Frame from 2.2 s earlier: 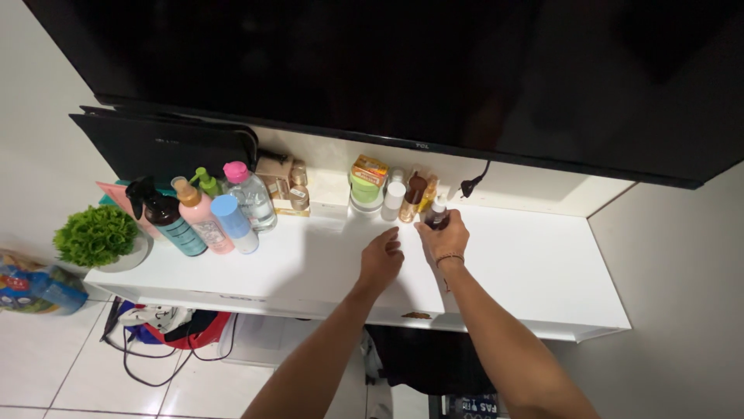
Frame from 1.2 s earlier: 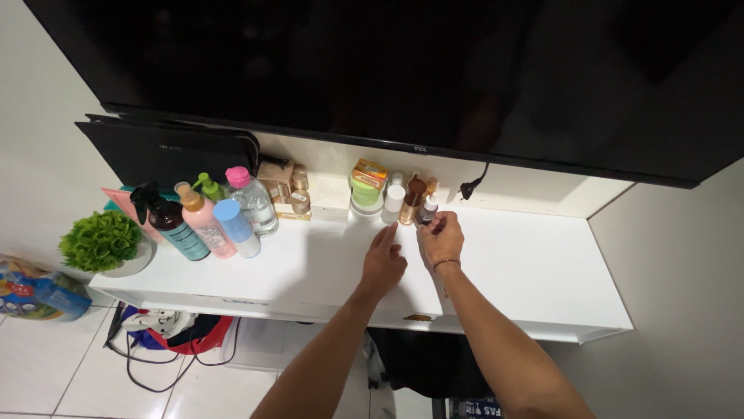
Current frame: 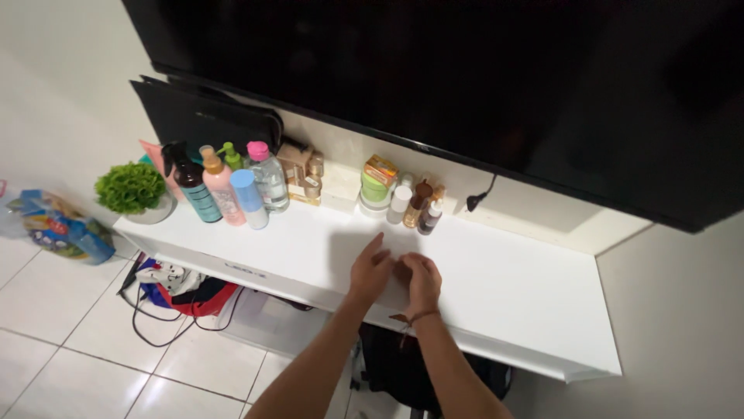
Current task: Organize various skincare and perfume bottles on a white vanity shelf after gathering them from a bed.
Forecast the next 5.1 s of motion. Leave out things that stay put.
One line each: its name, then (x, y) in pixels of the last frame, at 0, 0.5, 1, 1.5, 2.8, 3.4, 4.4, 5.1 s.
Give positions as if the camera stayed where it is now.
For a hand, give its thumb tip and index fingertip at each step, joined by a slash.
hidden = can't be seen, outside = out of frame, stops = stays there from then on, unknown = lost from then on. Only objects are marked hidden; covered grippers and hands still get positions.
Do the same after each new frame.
left hand: (390, 259)/(381, 234) (284, 275)/(306, 250) (73, 399)/(116, 346) outside unknown
right hand: (409, 259)/(409, 254) (389, 266)/(363, 258) (244, 314)/(209, 313) outside unknown

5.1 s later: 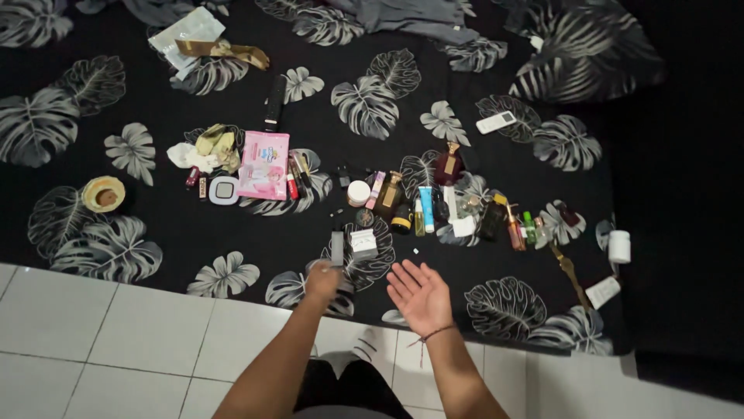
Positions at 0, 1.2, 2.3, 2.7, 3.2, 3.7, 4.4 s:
frosted perfume bottle with black cap: (337, 247) (340, 249) (363, 241) (362, 236) (371, 230) (371, 229) (366, 241)
amber glass perfume bottle with gold cap: (389, 196) (389, 196) (400, 192) (403, 193) (397, 203) (394, 207) (395, 220)
black bottle with yellow label: (401, 218) (401, 218) (401, 218) (401, 218) (401, 218) (401, 218) (426, 227)
left hand: (339, 272)/(335, 267) (352, 246)/(346, 239) (364, 232)/(368, 228) (367, 221)/(376, 228) (372, 215)/(387, 221) (373, 214)/(386, 221) (367, 224)/(381, 225)
right hand: (425, 265)/(405, 261) (423, 266)/(409, 262) (386, 222)/(418, 219) (396, 219)/(394, 224) (391, 237)/(386, 234) (392, 245)/(386, 236) (416, 247)/(436, 231)

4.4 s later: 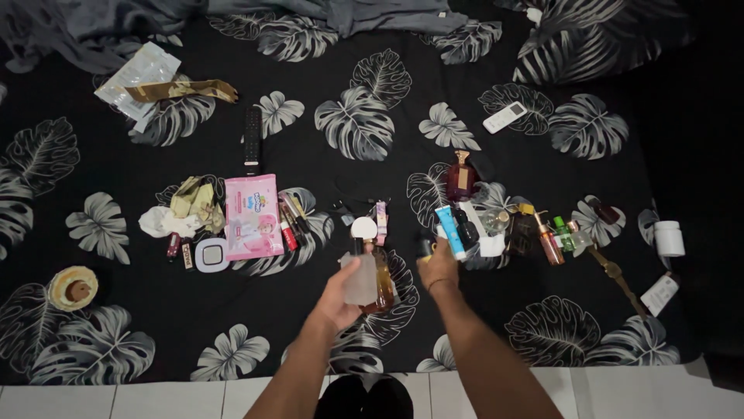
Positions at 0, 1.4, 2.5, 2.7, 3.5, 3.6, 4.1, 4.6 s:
frosted perfume bottle with black cap: (359, 277) (400, 271) (422, 305) (418, 309) (418, 282) (416, 279) stops
amber glass perfume bottle with gold cap: (379, 282) (423, 286) (466, 309) (461, 311) (457, 283) (454, 280) (449, 268) (453, 269)
black bottle with yellow label: (425, 248) (453, 262) (492, 295) (483, 300) (478, 273) (476, 271) (473, 257) (478, 262)
left hand: (356, 259)/(373, 253) (404, 256)/(417, 250) (406, 293)/(445, 275) (403, 298)/(438, 277) (401, 270)/(443, 257) (398, 267)/(437, 253) (400, 258)/(436, 251) (405, 260)/(440, 255)
right hand: (419, 259)/(439, 237) (463, 270)/(464, 259) (474, 293)/(478, 273) (472, 294)/(468, 282) (466, 268)/(459, 261) (468, 264)/(461, 259) (451, 231)/(460, 215) (462, 230)/(463, 225)

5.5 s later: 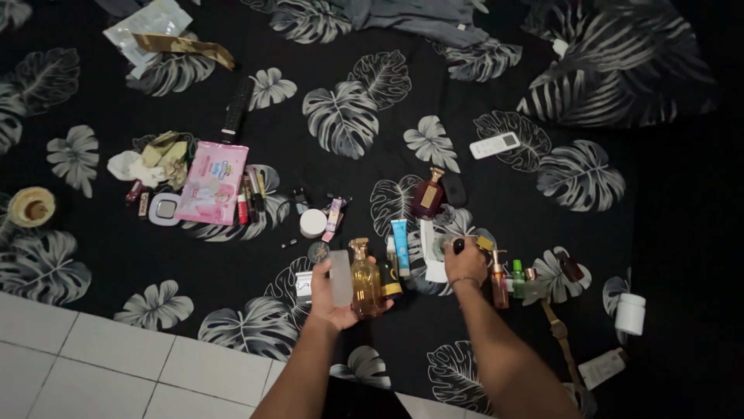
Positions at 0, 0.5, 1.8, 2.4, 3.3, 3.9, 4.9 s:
frosted perfume bottle with black cap: (341, 277) (268, 305) outside outside outside outside hidden
amber glass perfume bottle with gold cap: (366, 282) (298, 304) outside outside outside outside hidden
black bottle with yellow label: (389, 280) (329, 294) outside outside outside outside hidden
rounded glossy black perfume bottle: (459, 249) (410, 264) (210, 372) outside outside outside hidden
clear perfume bottle with green label: (419, 239) (395, 231) (249, 251) (143, 325) outside outside hidden
left hand: (326, 259)/(372, 259) (246, 288)/(297, 271) outside outside outside unknown
right hand: (445, 244)/(457, 242) (396, 239)/(392, 240) (184, 327)/(135, 340) (32, 418)/outside outside outside unknown

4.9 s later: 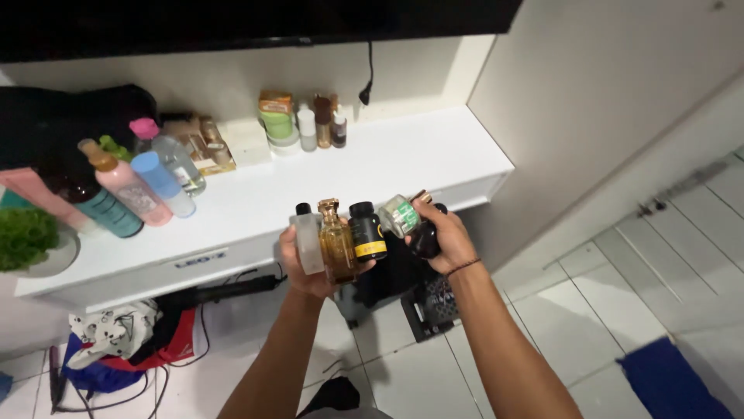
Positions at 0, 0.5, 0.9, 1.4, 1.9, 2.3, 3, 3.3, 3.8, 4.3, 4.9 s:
frosted perfume bottle with black cap: (308, 241) (288, 185) (293, 169) (297, 165) (297, 165) (298, 166) (297, 164) (298, 165) (300, 167) (294, 172) (294, 171)
amber glass perfume bottle with gold cap: (337, 247) (314, 188) (317, 171) (321, 166) (320, 166) (319, 168) (320, 166) (321, 166) (321, 168) stops
black bottle with yellow label: (367, 233) (339, 160) (340, 140) (340, 136) (339, 136) (339, 139) (338, 136) (339, 138) (338, 139) (335, 144) (344, 149)
rounded glossy black perfume bottle: (427, 236) (402, 147) (386, 124) (372, 129) (370, 127) (390, 137) (377, 136) stops
clear perfume bottle with green label: (401, 215) (374, 134) (361, 124) (356, 132) (355, 128) (351, 133) stops
left hand: (292, 226)/(342, 217) (270, 171)/(310, 152) (277, 156)/(311, 140) (285, 152)/(317, 142) (285, 153)/(316, 141) (285, 154)/(311, 143) (284, 151)/(317, 142) (283, 152)/(317, 143) (285, 156)/(318, 147) (279, 162)/(312, 154) (287, 158)/(304, 153)
right hand: (417, 200)/(406, 207) (383, 135)/(384, 138) (364, 134)/(366, 128) (355, 147)/(357, 140) (353, 145)/(354, 138) (389, 125)/(389, 133) (375, 142)/(376, 131) (372, 147)/(374, 133) (355, 165)/(357, 164) (338, 171)/(339, 167) (338, 180)/(349, 160)

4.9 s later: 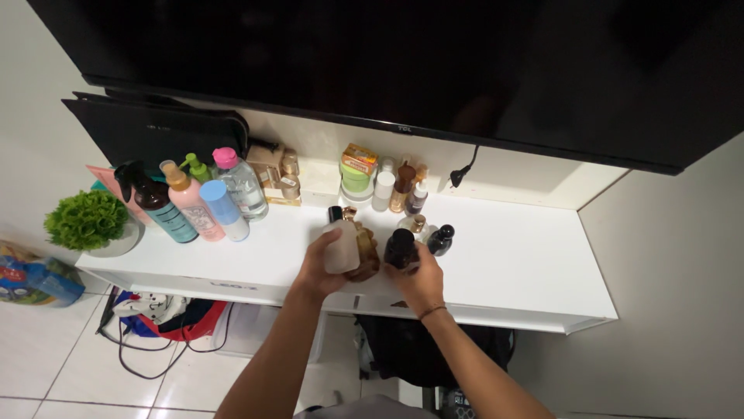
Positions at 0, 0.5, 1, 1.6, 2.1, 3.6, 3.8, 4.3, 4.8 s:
frosted perfume bottle with black cap: (341, 244) (340, 244) (352, 243) (424, 250) (445, 246) (427, 287) (426, 281) (422, 229) (438, 181)
amber glass perfume bottle with gold cap: (365, 250) (364, 255) (387, 260) (472, 262) (504, 243) (460, 256) (453, 254) stops
left hand: (337, 230)/(359, 224) (338, 232)/(359, 223) (350, 228)/(367, 208) (432, 230)/(436, 222) (462, 234)/(430, 207) (443, 283)/(424, 260) (441, 277)/(419, 255) (434, 217)/(413, 196) (451, 175)/(430, 148)
right hand: (387, 266)/(407, 245) (414, 271)/(428, 264) (399, 251)/(384, 252) (453, 249)/(438, 254) (485, 254)/(449, 220) (439, 267)/(440, 240) (436, 265)/(438, 239) (475, 194)/(463, 185) (447, 192)/(444, 168)

